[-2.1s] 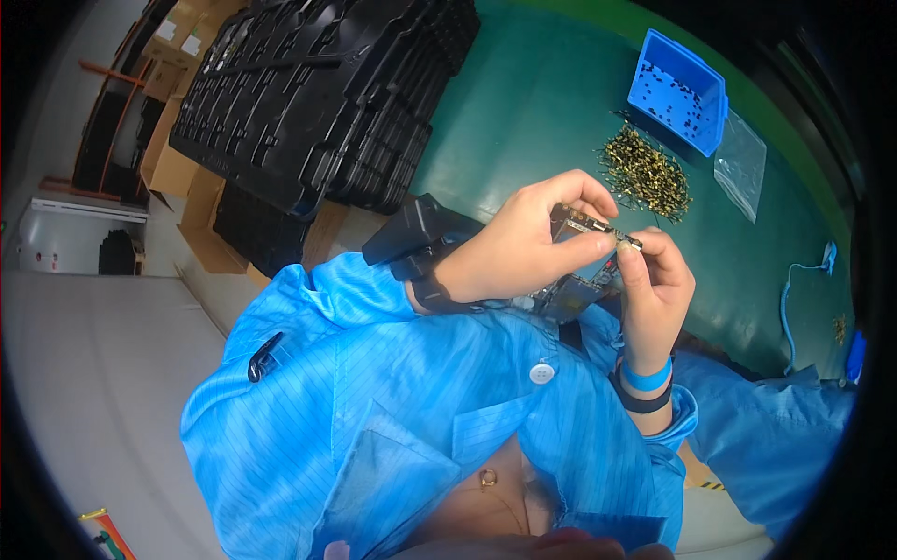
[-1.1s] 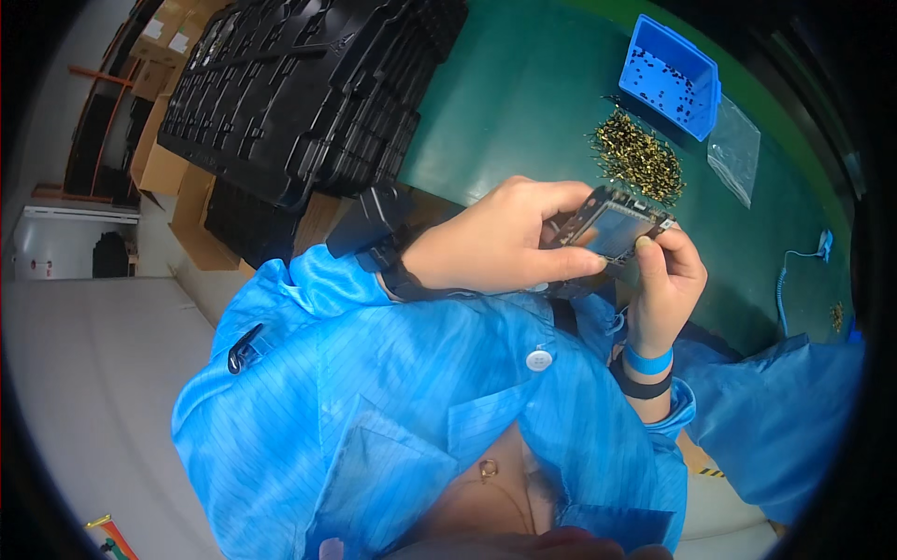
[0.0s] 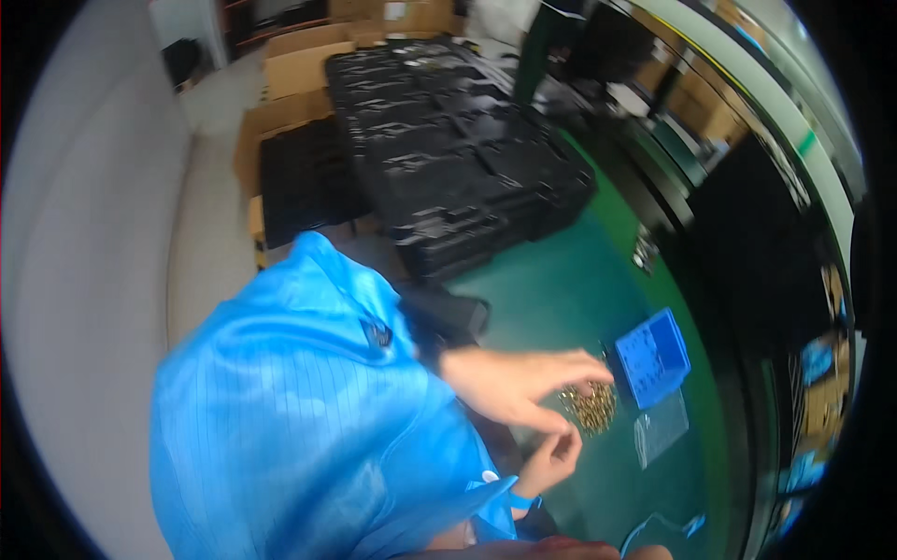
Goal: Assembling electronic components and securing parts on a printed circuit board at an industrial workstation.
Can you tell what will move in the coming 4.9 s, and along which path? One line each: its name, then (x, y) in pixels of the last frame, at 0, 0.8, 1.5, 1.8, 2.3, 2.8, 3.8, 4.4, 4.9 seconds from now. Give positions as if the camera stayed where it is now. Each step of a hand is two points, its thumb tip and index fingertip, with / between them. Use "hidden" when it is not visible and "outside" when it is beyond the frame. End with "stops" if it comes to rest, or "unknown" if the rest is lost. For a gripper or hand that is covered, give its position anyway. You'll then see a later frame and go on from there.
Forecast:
black printed circuit board: hidden (451, 64) (464, 101) (508, 282) (559, 362) (558, 333) (562, 320) (581, 344) (561, 317)
left hand: (563, 418)/(609, 362) (443, 70)/(424, 58) (467, 92)/(467, 103) (507, 280)/(523, 280) (541, 380)/(548, 387) (529, 371)/(523, 359) (544, 355)/(546, 345) (547, 375)/(543, 365) (551, 350)/(550, 348)
right hand: (554, 428)/(564, 422) (547, 432)/(553, 432) (545, 406)/(552, 400) (502, 360)/(513, 334) (557, 405)/(550, 390) (503, 392)/(509, 395) (529, 384)/(531, 386) (523, 387)/(527, 390) (549, 390)/(537, 393)

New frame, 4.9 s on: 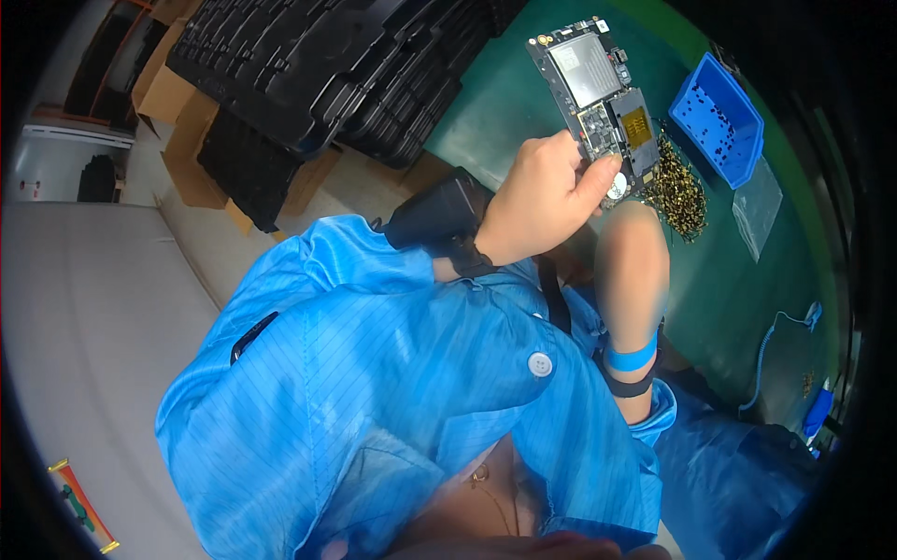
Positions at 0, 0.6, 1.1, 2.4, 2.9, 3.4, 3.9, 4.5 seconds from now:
black printed circuit board: (598, 112) (573, 131) (622, 218) (610, 238) (595, 188) (584, 248) (578, 261) (565, 242)
left hand: (609, 164)/(606, 160) (579, 165)/(591, 162) (589, 265)/(603, 234) (617, 194)/(626, 179) (628, 213)/(622, 142) (603, 239)/(626, 231) (609, 258)/(624, 244) (594, 212)/(609, 213)
right hand: (632, 217)/(617, 224) (742, 125)/(745, 116) (623, 252)/(618, 224) (618, 287)/(616, 251) (576, 258)/(606, 206) (666, 246)/(673, 225) (647, 241)/(644, 226) (707, 234)/(713, 217)

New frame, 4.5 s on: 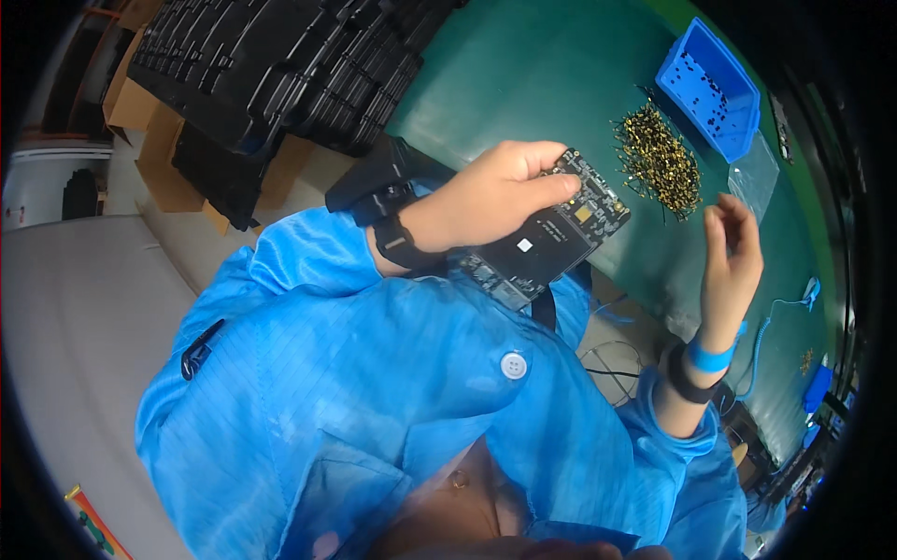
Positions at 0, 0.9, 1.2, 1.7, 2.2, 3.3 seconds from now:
black printed circuit board: (544, 230) (548, 237) (558, 238) (557, 249) (548, 267) (535, 275)
short black wire with gold connectors: hidden hidden (625, 182) (625, 195) (625, 210) (615, 237)
left hand: (575, 196)/(593, 197) (590, 190)/(609, 183) (616, 193)/(616, 188) (602, 187)/(611, 189) (600, 212)/(612, 201) (584, 260)/(581, 250)
right hand: (703, 218)/(709, 199) (646, 184)/(651, 180) (636, 198)/(640, 189) (635, 211)/(644, 192) (627, 213)/(628, 214) (624, 239)/(627, 240)

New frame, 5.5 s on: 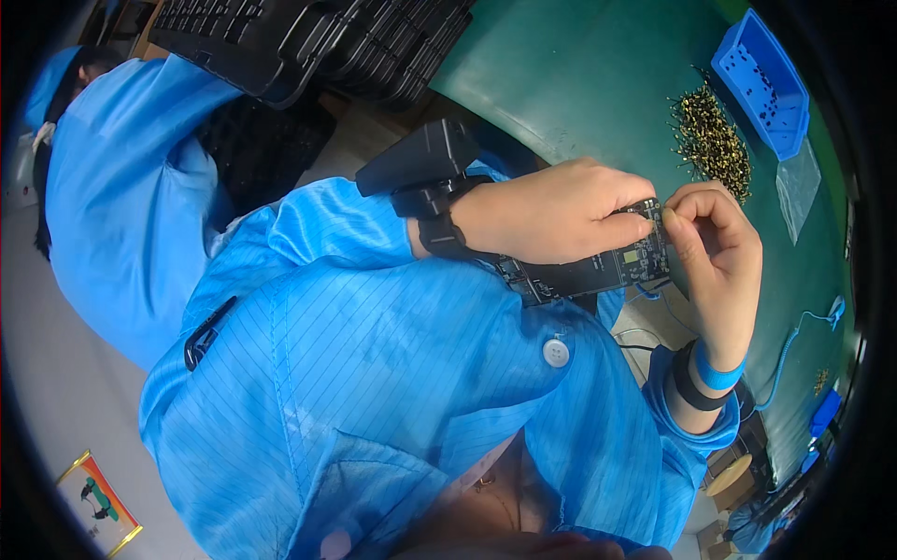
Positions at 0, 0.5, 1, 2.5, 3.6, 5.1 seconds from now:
black printed circuit board: (582, 258) (583, 254) (584, 259) (584, 267) (620, 210) (589, 233)
short black wire with gold connectors: (660, 211) (658, 212) (657, 216) (650, 230) hidden (692, 230)
left hand: (640, 234)/(628, 223) (639, 232)/(629, 219) (643, 237)/(632, 219) (635, 250)/(623, 234) (627, 255)/(672, 148) (655, 238)/(664, 212)
right hand: (673, 222)/(679, 222) (663, 226)/(671, 220) (665, 230)/(672, 226) (658, 242)/(668, 240) (681, 214)/(676, 205) (679, 247)/(687, 221)

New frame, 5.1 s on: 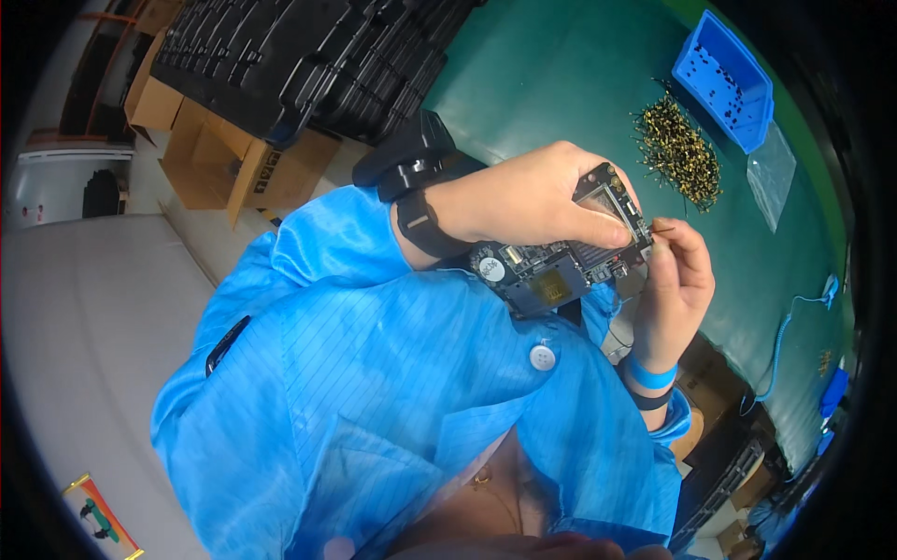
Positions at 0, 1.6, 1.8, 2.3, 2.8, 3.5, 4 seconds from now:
black printed circuit board: (563, 245) (547, 262) stops
short black wire with gold connectors: (662, 230) (639, 279) stops
left hand: (624, 240)/(632, 216) (605, 278)/(613, 251) (606, 280)/(604, 257) (611, 279)/(596, 261) (614, 281)/(598, 260) (614, 284)/(590, 263) (613, 285)/(590, 265)
right hand: (650, 247)/(656, 222) (640, 278)/(649, 278) (641, 276)/(651, 277) (641, 279)/(650, 276) (641, 281)/(649, 276) stops

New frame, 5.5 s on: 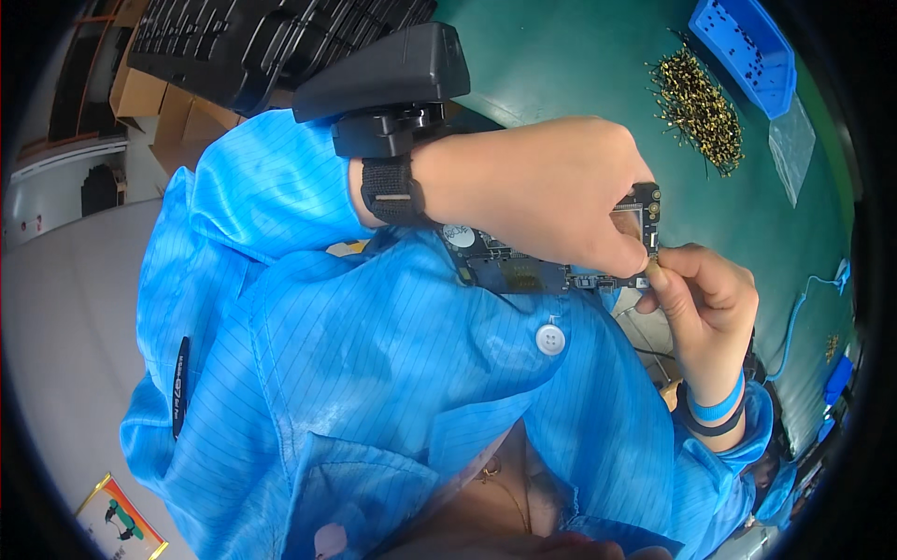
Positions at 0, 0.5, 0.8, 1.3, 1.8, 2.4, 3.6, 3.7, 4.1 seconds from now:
black printed circuit board: (554, 245) (559, 212) (597, 229) (576, 205) (602, 209) (604, 228) (599, 222) (598, 222) (596, 233)
left hand: (619, 261)/(610, 239) (631, 231)/(617, 205) (693, 169)/(686, 180) (653, 143)/(687, 194) (644, 220)/(666, 190) (662, 166)/(677, 173) (646, 232)/(672, 180) (644, 235)/(671, 189) (643, 249)/(673, 208)
right hand: (651, 272)/(650, 271) (689, 254)/(676, 212) (655, 257)/(706, 166) (650, 204)/(672, 169) (658, 216)/(685, 195) (698, 246)/(707, 175) (656, 235)/(699, 193) (657, 239)/(697, 200) (658, 252)/(691, 208)

